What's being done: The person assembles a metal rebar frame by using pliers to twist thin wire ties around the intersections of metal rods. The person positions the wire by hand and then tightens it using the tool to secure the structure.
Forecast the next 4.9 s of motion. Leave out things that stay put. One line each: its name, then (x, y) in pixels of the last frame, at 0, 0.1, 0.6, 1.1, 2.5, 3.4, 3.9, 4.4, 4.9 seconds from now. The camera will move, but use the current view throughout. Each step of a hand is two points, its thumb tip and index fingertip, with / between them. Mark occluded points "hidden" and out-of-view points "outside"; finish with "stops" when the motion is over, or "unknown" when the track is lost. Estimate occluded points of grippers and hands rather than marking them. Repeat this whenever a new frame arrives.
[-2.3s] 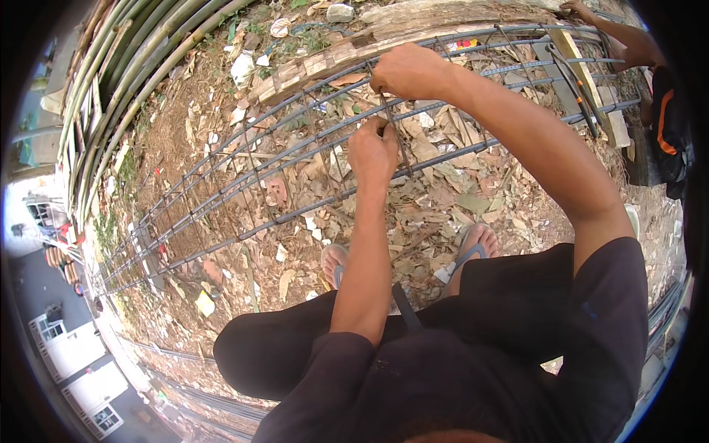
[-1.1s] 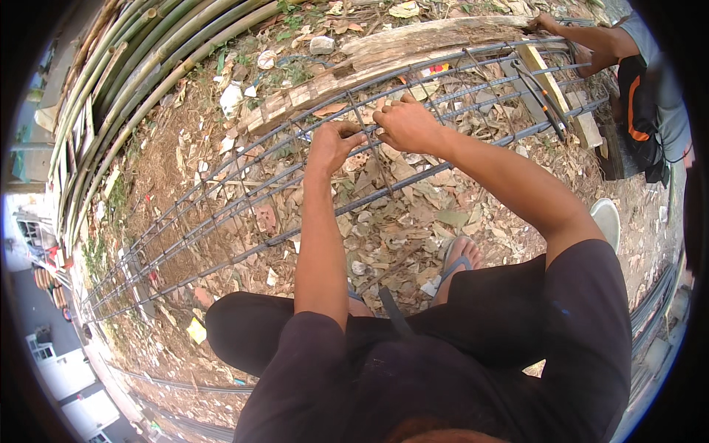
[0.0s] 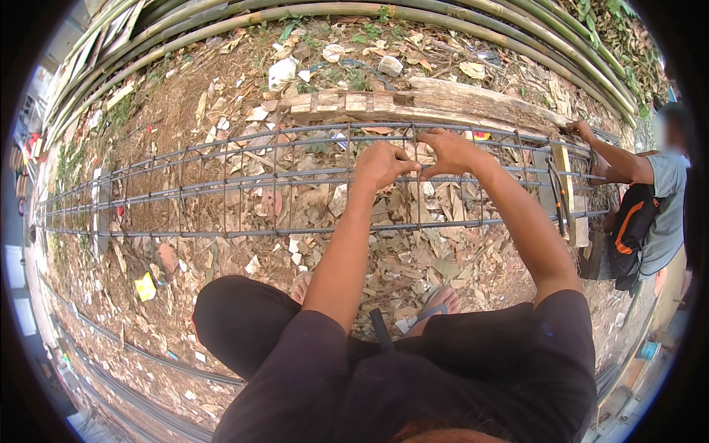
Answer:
metal pliers with black and orange handles: (557, 194) (557, 194) (557, 194) (557, 194) (557, 194) (531, 179) (498, 154) (473, 145) (472, 161)
thin wire tie: (419, 166) (422, 165) (425, 161) (430, 163) (434, 149) hidden hidden hidden hidden
left hand: (419, 169)/(407, 164) (419, 170)/(407, 164) (422, 168)/(414, 163) (426, 167)/(418, 163) (426, 147)/(409, 163) (422, 139)/(403, 154) (480, 177)/(470, 170) (444, 132)/(438, 148) (443, 149)/(441, 134)
right hand: (425, 171)/(420, 137) (431, 163)/(429, 142) (445, 151)/(441, 149) (444, 166)/(439, 166) (455, 149)/(456, 146) (540, 207)/(541, 197) (509, 160)/(491, 145) (493, 146)/(475, 133) (476, 194)/(488, 170)

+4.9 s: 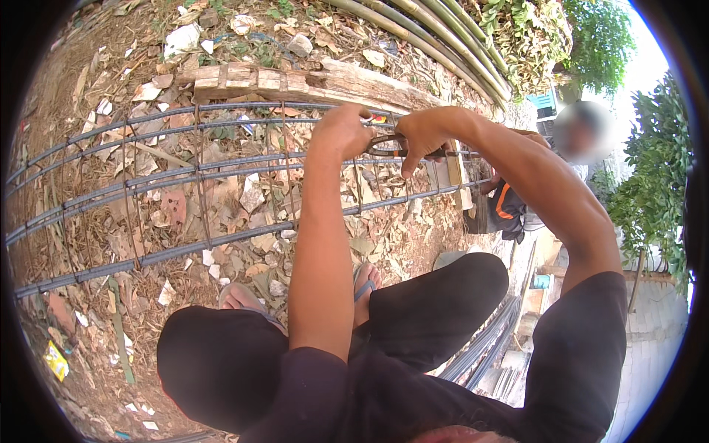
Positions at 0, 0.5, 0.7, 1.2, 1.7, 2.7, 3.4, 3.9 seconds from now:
metal pliers with black and orange handles: (397, 145) (387, 149) (389, 145) (395, 168) (398, 145) (398, 124) (410, 129) (397, 138)
left hand: (373, 133)/(365, 118) (447, 113)/(438, 102) (475, 117)/(465, 105) (510, 136)/(496, 124) (385, 139)/(378, 100) (391, 141)/(387, 131) (405, 146)/(394, 120) (399, 137)/(384, 102)
right hand: (410, 175)/(414, 154) (417, 161)/(419, 156) (416, 139)/(413, 121) (407, 191)/(407, 169) (397, 173)/(412, 167) (400, 118)/(408, 117) (414, 143)/(422, 140) (414, 142)/(404, 111)

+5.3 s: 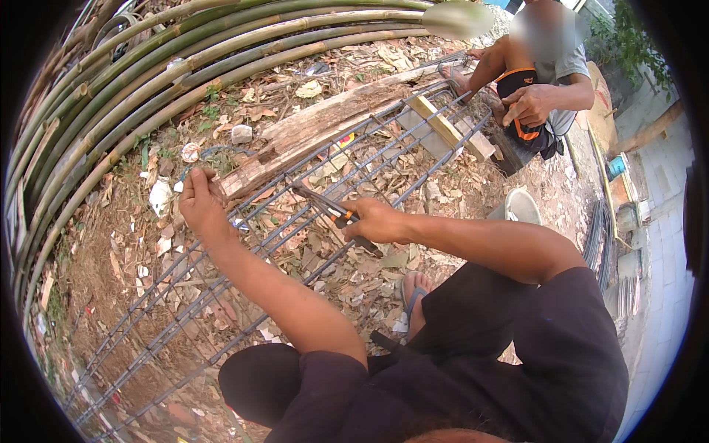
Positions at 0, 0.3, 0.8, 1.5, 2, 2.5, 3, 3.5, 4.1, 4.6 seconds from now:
metal pliers with black and orange handles: (332, 210) (314, 238) stops
thin wire tie: (213, 179) (257, 141) (368, 93) (348, 122) hidden hidden hidden (399, 143) (430, 184) (412, 179)
left hand: (197, 164)/(213, 168) (238, 130)/(261, 146) (362, 105)/(369, 101) (324, 104)/(325, 109) (380, 211)/(364, 214) (394, 206)/(386, 219) (383, 206)/(374, 217) (383, 153)/(380, 154) (432, 174)/(421, 180) (410, 159)/(401, 176)
right hand: (344, 237)/(340, 222) (314, 158)/(315, 136) (379, 85)/(363, 84) (386, 120)/(374, 123) (467, 49)/(455, 45) (403, 107)/(400, 108) outside (420, 135)/(414, 131) (429, 186)/(418, 190) (426, 195)/(410, 192)

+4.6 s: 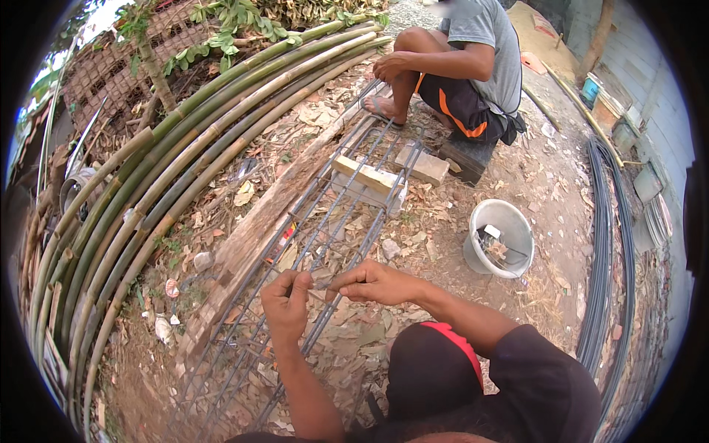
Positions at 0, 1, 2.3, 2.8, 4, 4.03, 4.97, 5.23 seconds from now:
thin wire tie: (320, 286) (328, 295) (336, 310) (332, 290) (349, 296) (350, 295) (347, 287) (341, 287)
left hand: (306, 271)/(309, 286) (303, 290)/(304, 300) (330, 301)/(328, 306) (332, 300)/(332, 306) (343, 298)/(340, 301) (342, 298)/(340, 300) (344, 287)/(342, 300) (344, 287)/(340, 301)
right hand: (341, 295)/(327, 295) (367, 285)/(359, 291) (349, 314)/(346, 312) (332, 284)/(331, 279) (356, 296)/(357, 290) (356, 295)/(359, 293) (353, 293)/(358, 289) (353, 291)/(353, 287)

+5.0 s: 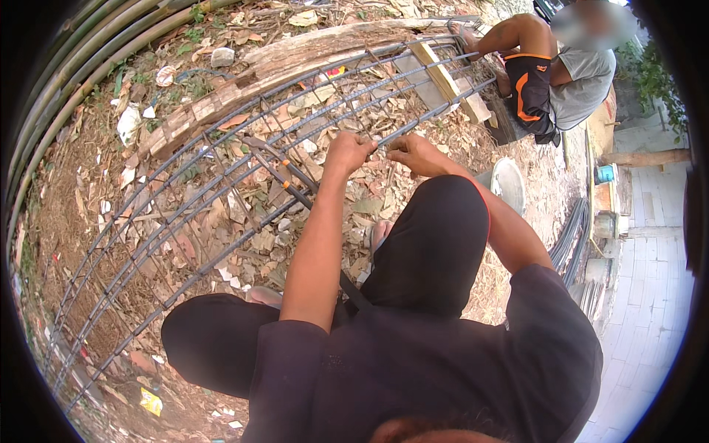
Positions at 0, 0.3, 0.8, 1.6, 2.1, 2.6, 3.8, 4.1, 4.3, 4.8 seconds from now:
metal pliers with black and orange handles: (285, 172) (285, 172) (285, 172) (285, 142) (442, 128) (411, 145) (412, 140) (416, 136) (417, 144) (416, 143)
left hand: (376, 145)/(364, 157) (376, 145)/(362, 157) (377, 146)/(364, 159) (389, 136)/(373, 131) (377, 133)/(364, 152) (375, 134)/(362, 154) (378, 133)/(363, 147) (377, 133)/(363, 146) (377, 134)/(363, 147) (376, 134)/(363, 152)
right hand: (387, 153)/(391, 154) (393, 151)/(393, 147) (388, 155)/(393, 164) (289, 146)/(298, 134) (473, 133)/(463, 127) (443, 149)/(432, 132) (425, 140)/(449, 137) (445, 145)/(441, 126) (443, 148)/(449, 145) (451, 141)/(434, 125)

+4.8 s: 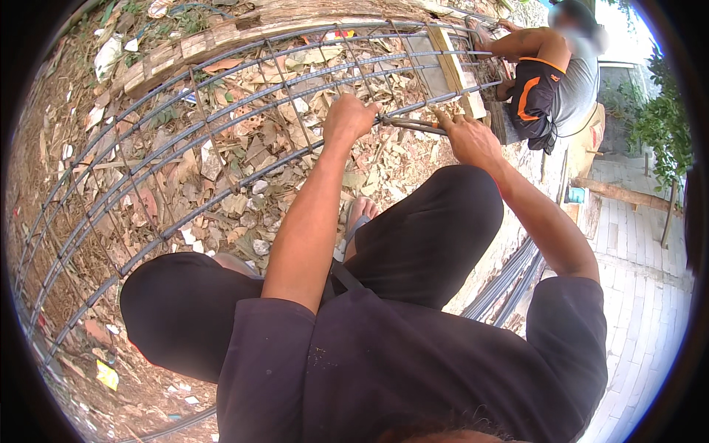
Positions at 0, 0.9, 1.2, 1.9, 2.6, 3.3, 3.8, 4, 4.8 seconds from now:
metal pliers with black and orange handles: (421, 126) (420, 127) (419, 133) (417, 136) (414, 136) (429, 123) (426, 130) (423, 133) (396, 176)
left hand: (377, 107)/(358, 123) (379, 108)/(359, 119) (379, 108)/(360, 121) (378, 106)/(360, 124) (378, 105)/(361, 123) (385, 105)/(368, 107) (384, 104)/(365, 108) (383, 107)/(363, 113) (374, 110)/(361, 124)
right hand: (454, 132)/(440, 112) (434, 133)/(444, 125) (430, 147)/(439, 138) (433, 152)/(432, 150) (436, 158)/(436, 136) (449, 141)/(446, 122) (441, 146)/(444, 144) (443, 155)/(443, 133) (411, 190)/(393, 187)

